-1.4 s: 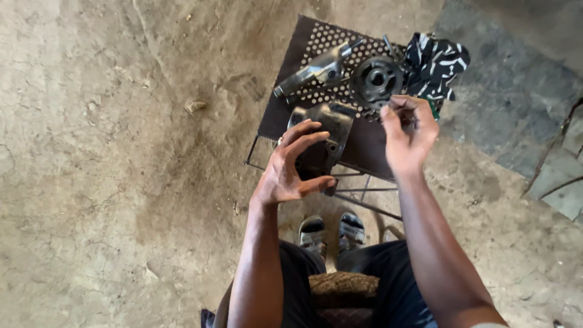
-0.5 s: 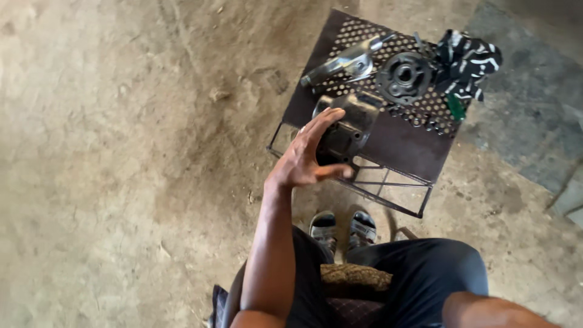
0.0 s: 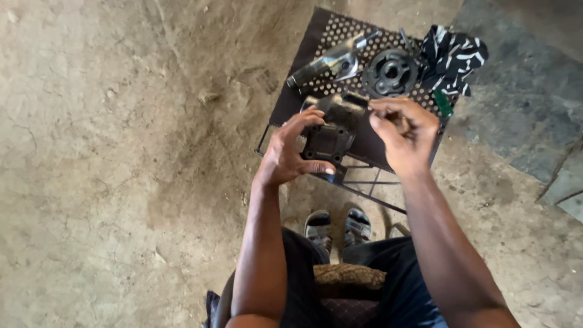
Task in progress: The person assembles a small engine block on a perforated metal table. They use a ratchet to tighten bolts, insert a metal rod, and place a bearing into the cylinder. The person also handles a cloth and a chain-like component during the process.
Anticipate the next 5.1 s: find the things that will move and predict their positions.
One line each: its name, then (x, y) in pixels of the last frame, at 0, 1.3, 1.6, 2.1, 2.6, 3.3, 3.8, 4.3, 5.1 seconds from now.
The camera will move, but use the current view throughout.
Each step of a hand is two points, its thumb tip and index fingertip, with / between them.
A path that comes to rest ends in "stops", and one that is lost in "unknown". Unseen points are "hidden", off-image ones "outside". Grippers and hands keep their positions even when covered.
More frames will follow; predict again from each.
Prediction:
square four-hole end cover: (325, 144) (347, 122) (424, 86) (412, 74) (406, 75) (399, 77) stops
left hand: (335, 171)/(322, 120) (347, 154)/(326, 110) (334, 141)/(326, 124) (333, 147)/(331, 130) (329, 144)/(329, 128) (322, 141)/(323, 124) (318, 132)/(317, 121) (323, 132)/(301, 115) (320, 126)/(329, 114)
right hand: (372, 116)/(375, 105) (336, 144)/(349, 101) (447, 83)/(428, 77) (433, 76)/(416, 71) (421, 84)/(414, 78) (411, 91)/(415, 86) (421, 91)/(423, 83) (390, 108)/(390, 109) (345, 149)/(329, 138)

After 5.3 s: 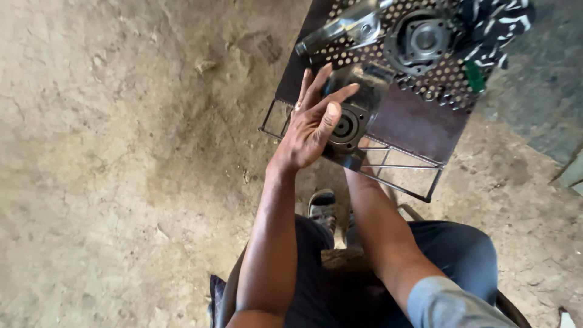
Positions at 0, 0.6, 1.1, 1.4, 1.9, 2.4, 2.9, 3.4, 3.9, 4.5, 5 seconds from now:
cast metal gearbox housing: (353, 108) (350, 112) (348, 111) (355, 113) (356, 116) (356, 116) (360, 121) (363, 123) (360, 123) (357, 122) (354, 120)
smooth steel bearing race ring: (343, 128) (343, 128) (343, 128) (343, 133) (318, 109) (359, 131) (445, 92) (462, 80) (416, 113) stops
steel worm shaft: (342, 128) (339, 131) (336, 134) (339, 135) (347, 139) stops
left hand: (338, 111)/(350, 89) (365, 154)/(357, 107) (361, 154)/(354, 106) (348, 136)/(349, 110) (317, 102)/(311, 87) (356, 125)/(350, 110) (330, 111)/(327, 97) (331, 115)/(329, 99) (330, 115)/(328, 100) (333, 120)/(331, 107) (327, 140)/(333, 115)
right hand: (354, 111)/(339, 95) (340, 89)/(329, 83) (328, 100)/(320, 101) (306, 167)/(310, 169) (367, 205)/(361, 197) (365, 129)/(366, 117) (456, 89)/(454, 87) (475, 79)/(469, 79) (421, 101)/(421, 95) (412, 108)/(412, 94) (370, 148)/(360, 131)

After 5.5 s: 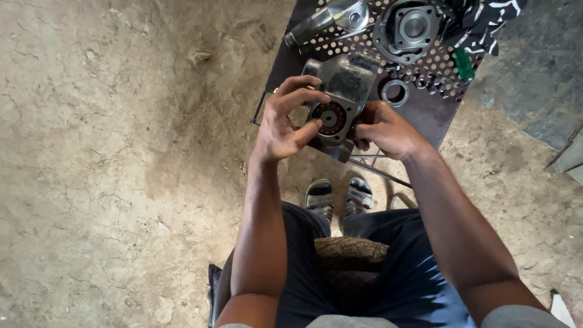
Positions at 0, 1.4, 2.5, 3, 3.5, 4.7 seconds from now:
caged ball bearing ring: (329, 118) (329, 118) (328, 118) (328, 118) (327, 119) (419, 118)
steel worm shaft: (329, 118) (329, 118) (328, 118) (325, 119) (328, 119) (343, 120)
left hand: (313, 126)/(322, 99) (325, 136)/(328, 98) (324, 142)/(329, 96) (330, 142)/(326, 100) stops
right hand: (357, 133)/(352, 117) (353, 131)/(347, 112) (354, 129)/(340, 101) (351, 129)/(342, 104) (346, 122)/(358, 99) (412, 116)/(420, 104)

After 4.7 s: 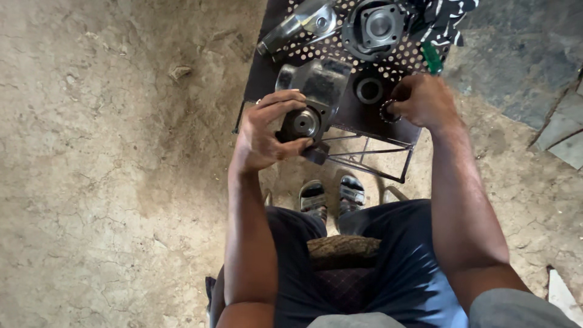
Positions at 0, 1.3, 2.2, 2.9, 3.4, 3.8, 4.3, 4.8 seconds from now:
steel worm shaft: (304, 123) (301, 119) (294, 113) (296, 98) (295, 89) (245, 78) (252, 87) (260, 85)
left hand: (307, 145)/(302, 106) (305, 137)/(298, 101) (313, 127)/(294, 89) (321, 115)/(293, 77) (322, 105)/(291, 64) (234, 77)/(208, 54) (225, 86)/(216, 66) (232, 85)/(227, 68)
right hand: (388, 109)/(395, 96) (326, 132)/(316, 107) (330, 127)/(336, 107) (328, 120)/(325, 108) (319, 121)/(314, 113) (328, 128)/(322, 118) (326, 140)/(320, 121) (323, 138)/(319, 123)

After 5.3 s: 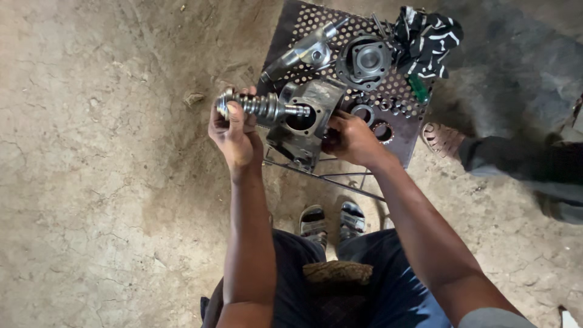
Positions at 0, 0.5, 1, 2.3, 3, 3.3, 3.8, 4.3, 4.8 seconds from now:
cast metal gearbox housing: (306, 120) (299, 124) (301, 121) (288, 132) (287, 134) (288, 135) (286, 129) (285, 128) (292, 126)
steel worm shaft: (261, 108) (212, 108) (231, 109) (314, 21) (305, 27) (303, 30) (309, 19) (309, 16) (310, 15)
left hand: (232, 104)/(232, 93) (179, 108)/(186, 105) (245, 92)/(223, 83) (323, 4)/(303, 14) (297, 35)/(292, 33) (309, 35)/(299, 36) (313, 19)/(301, 20) (317, 10)/(297, 9) (309, 8)/(296, 16)
right hand: (327, 148)/(324, 128) (327, 144)/(326, 135) (329, 145)/(331, 132) (324, 152)/(322, 135) (318, 151)/(323, 141) (319, 150)/(323, 139) (320, 151)/(322, 135) (321, 147)/(323, 134) (324, 141)/(324, 130)

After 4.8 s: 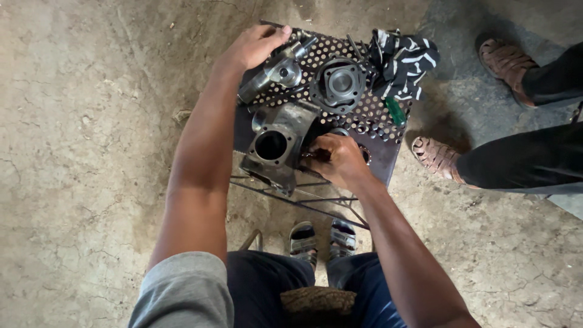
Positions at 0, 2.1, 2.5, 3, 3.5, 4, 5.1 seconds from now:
cast metal gearbox housing: (278, 146) (288, 138) stops
steel worm shaft: (293, 35) (274, 55) stops
caged ball bearing ring: (315, 154) (344, 127) (340, 132) (335, 141) (328, 150) (338, 145) (365, 128)
black and white patterned cloth: (403, 64) (392, 56) (387, 90) (408, 111) (222, 123) (154, 150) (240, 151)
left hand: (289, 30)/(281, 36) (388, 74)/(384, 53) (381, 105)/(384, 80) (395, 124)/(397, 108) (224, 164)/(219, 142) (133, 123)/(128, 132) (255, 163)/(244, 150)
right hand: (307, 163)/(308, 151) (349, 135)/(354, 118) (339, 145)/(344, 119) (345, 132)/(354, 114) (335, 144)/(327, 119) (344, 139)/(337, 121) (372, 129)/(377, 119)

